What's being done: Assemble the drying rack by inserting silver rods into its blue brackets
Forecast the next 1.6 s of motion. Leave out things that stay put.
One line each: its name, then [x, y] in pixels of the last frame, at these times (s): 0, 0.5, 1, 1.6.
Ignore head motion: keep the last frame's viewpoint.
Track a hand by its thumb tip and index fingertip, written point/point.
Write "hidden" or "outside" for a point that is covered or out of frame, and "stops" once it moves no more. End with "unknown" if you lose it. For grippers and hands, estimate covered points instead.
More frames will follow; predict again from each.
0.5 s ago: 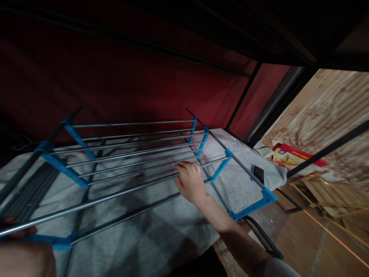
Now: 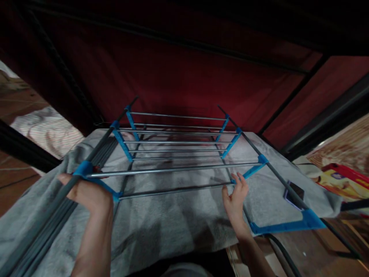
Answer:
left hand: [61, 178]/[84, 173] [110, 193]/[111, 188] [119, 198]/[117, 194] [119, 198]/[117, 195]

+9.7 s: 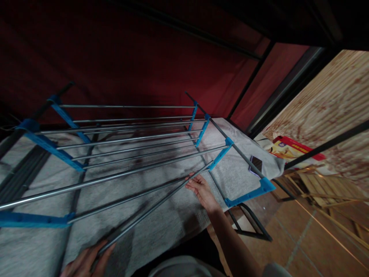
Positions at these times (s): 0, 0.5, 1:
silver rod: [164, 200] [150, 211] [151, 209]

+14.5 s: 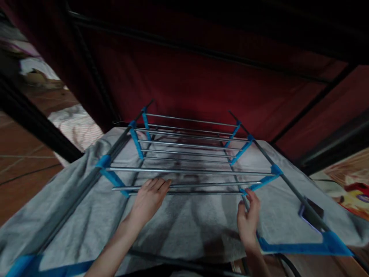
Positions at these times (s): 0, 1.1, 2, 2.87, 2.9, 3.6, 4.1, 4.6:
drying rack with silver rods and blue brackets: [187, 156] [184, 161] [181, 160] hidden hidden [183, 160] [181, 160] hidden
left hand: [165, 188]/[171, 183] [122, 186]/[114, 179] [121, 178]/[122, 184] unknown
right hand: [242, 203]/[246, 191] [177, 203]/[162, 192] [120, 189]/[121, 181] [125, 184]/[124, 183] [125, 184]/[124, 183] [124, 184]/[124, 182] [129, 185]/[131, 183] [127, 185]/[128, 182]

